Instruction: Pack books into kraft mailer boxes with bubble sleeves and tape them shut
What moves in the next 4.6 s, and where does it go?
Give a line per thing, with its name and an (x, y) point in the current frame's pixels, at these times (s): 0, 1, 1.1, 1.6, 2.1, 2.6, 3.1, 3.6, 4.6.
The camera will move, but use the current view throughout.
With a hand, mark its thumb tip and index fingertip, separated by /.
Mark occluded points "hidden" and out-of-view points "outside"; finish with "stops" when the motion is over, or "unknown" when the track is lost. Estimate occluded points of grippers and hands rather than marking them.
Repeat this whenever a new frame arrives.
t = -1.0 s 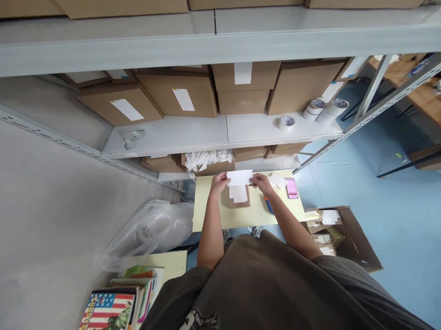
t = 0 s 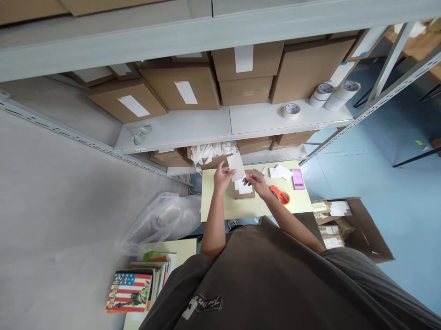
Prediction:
white shipping label: (236, 166) (257, 172) (257, 171) (259, 172) (262, 168) (259, 174) (198, 173) (179, 183) (247, 186)
left hand: (236, 170)/(230, 164) (255, 175)/(254, 175) (256, 175)/(255, 175) (258, 175)/(257, 174) (263, 174)/(259, 172) (253, 171)/(253, 174) (189, 174)/(193, 175) (181, 188)/(185, 188) (245, 193)/(246, 197)
right hand: (245, 176)/(245, 181) (255, 174)/(254, 179) (256, 174)/(255, 179) (255, 174)/(256, 178) (261, 175)/(261, 177) (259, 174)/(263, 177) (222, 165)/(227, 165) unknown

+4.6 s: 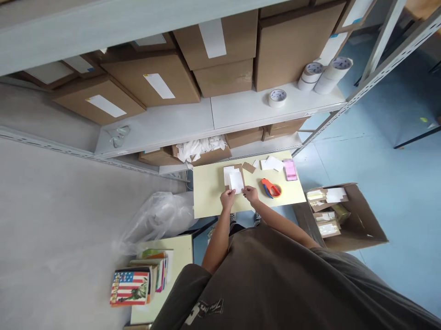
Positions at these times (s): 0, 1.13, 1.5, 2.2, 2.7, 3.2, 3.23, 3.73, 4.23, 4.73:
small kraft mailer box: (234, 178) (234, 178) (234, 178) (236, 179) (224, 180) (229, 174) (233, 172) (306, 195) (357, 225) (355, 227)
left hand: (234, 190)/(236, 193) (236, 189)/(237, 192) (236, 189)/(232, 192) (238, 193)/(233, 176) (218, 190)/(212, 179) (226, 189)/(220, 176) (230, 188)/(225, 174) (320, 204)/(321, 196) (397, 231)/(393, 215) (365, 203)/(362, 194)
right hand: (240, 189)/(243, 189) (244, 189)/(248, 184) (245, 189)/(249, 185) (239, 189)/(244, 183) (229, 188)/(233, 182) (232, 190)/(234, 183) (236, 189)/(238, 183) (322, 214)/(323, 211) (407, 259)/(413, 260) (394, 229)/(398, 225)

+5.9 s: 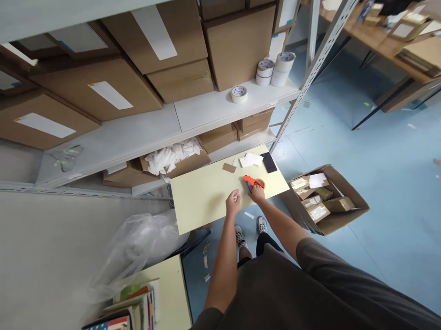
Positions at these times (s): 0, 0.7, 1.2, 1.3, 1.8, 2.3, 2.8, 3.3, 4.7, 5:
orange and blue tape dispenser: (254, 184) (253, 170) (237, 172) (232, 174) (222, 178) (220, 149) (218, 131) (214, 111) (217, 109) (217, 109)
left hand: (238, 194)/(238, 189) (233, 168)/(233, 165) (227, 183)/(228, 178) (220, 182)/(223, 179) (205, 174)/(209, 176) (187, 154)/(199, 152) (185, 133)/(191, 130) (190, 138)/(171, 132) (246, 170)/(246, 163) (247, 169)/(247, 163)
right hand: (248, 190)/(251, 186) (255, 177)/(257, 173) (238, 184)/(242, 175) (233, 185)/(237, 176) (224, 187)/(231, 179) (223, 158)/(224, 150) (223, 136)/(221, 130) (219, 114)/(213, 108) (271, 161)/(273, 156) (268, 163)/(271, 157)

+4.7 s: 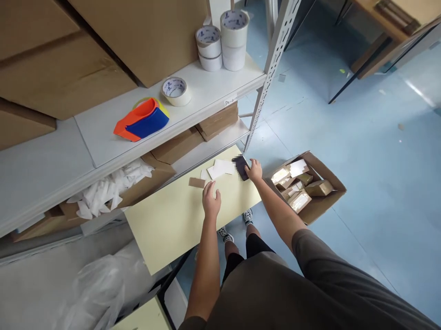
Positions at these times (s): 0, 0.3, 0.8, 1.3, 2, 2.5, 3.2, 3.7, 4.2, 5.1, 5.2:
book with American flag cover: outside outside outside outside outside outside outside outside outside (152, 231) (150, 228)
left hand: (216, 190)/(215, 181) (217, 189)/(216, 180) (200, 203)/(191, 192) (136, 251)/(125, 239) (107, 328)/(87, 329) outside outside outside outside (152, 249)/(139, 230) (155, 240)/(145, 225)
right hand: (246, 167)/(249, 160) (245, 168)/(246, 160) (236, 178)/(235, 169) (177, 213)/(172, 198) (129, 270)/(115, 261) outside outside outside outside (184, 244)/(171, 213) (178, 243)/(167, 213)

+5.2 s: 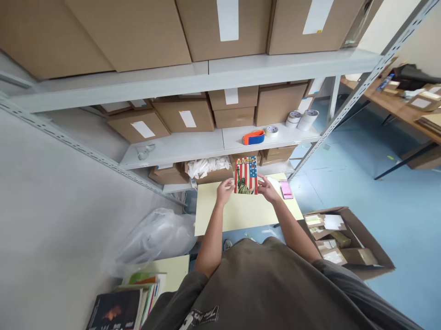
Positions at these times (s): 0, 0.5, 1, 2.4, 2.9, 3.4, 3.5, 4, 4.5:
book with American flag cover: (246, 175) (234, 172) (236, 178) (225, 195) (216, 195) (206, 193) (203, 193) (207, 195) (207, 195)
left hand: (238, 187)/(235, 178) (227, 182)/(226, 170) (226, 186)/(224, 176) (217, 204)/(214, 199) unknown
right hand: (255, 189)/(253, 173) (243, 184)/(248, 171) (244, 189)/(243, 180) (236, 198)/(238, 195) (221, 200)/(221, 199) (216, 198)/(218, 194) (222, 194)/(224, 189) (259, 171)/(258, 163) (255, 141)/(252, 134)

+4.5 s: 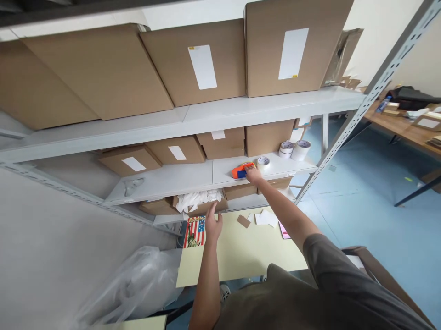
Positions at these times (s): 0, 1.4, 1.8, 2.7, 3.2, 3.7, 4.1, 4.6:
orange and blue tape dispenser: (243, 171) (266, 248) (274, 253) (274, 253) (274, 253) (274, 253) (274, 253) hidden
large translucent plastic bag: (138, 286) (138, 286) (138, 286) (138, 286) (138, 286) (138, 286) (138, 286) (152, 283)
left hand: (218, 213)/(216, 201) (219, 252)/(220, 240) (216, 268)/(215, 253) outside outside outside/(133, 322) (150, 300)/(152, 294) (158, 305)/(165, 302)
right hand: (246, 175)/(243, 168) (266, 255)/(265, 247) (238, 250)/(236, 239) outside outside/(155, 318) (152, 303)/(151, 290) (149, 285)/(147, 280) (165, 284)/(166, 281)

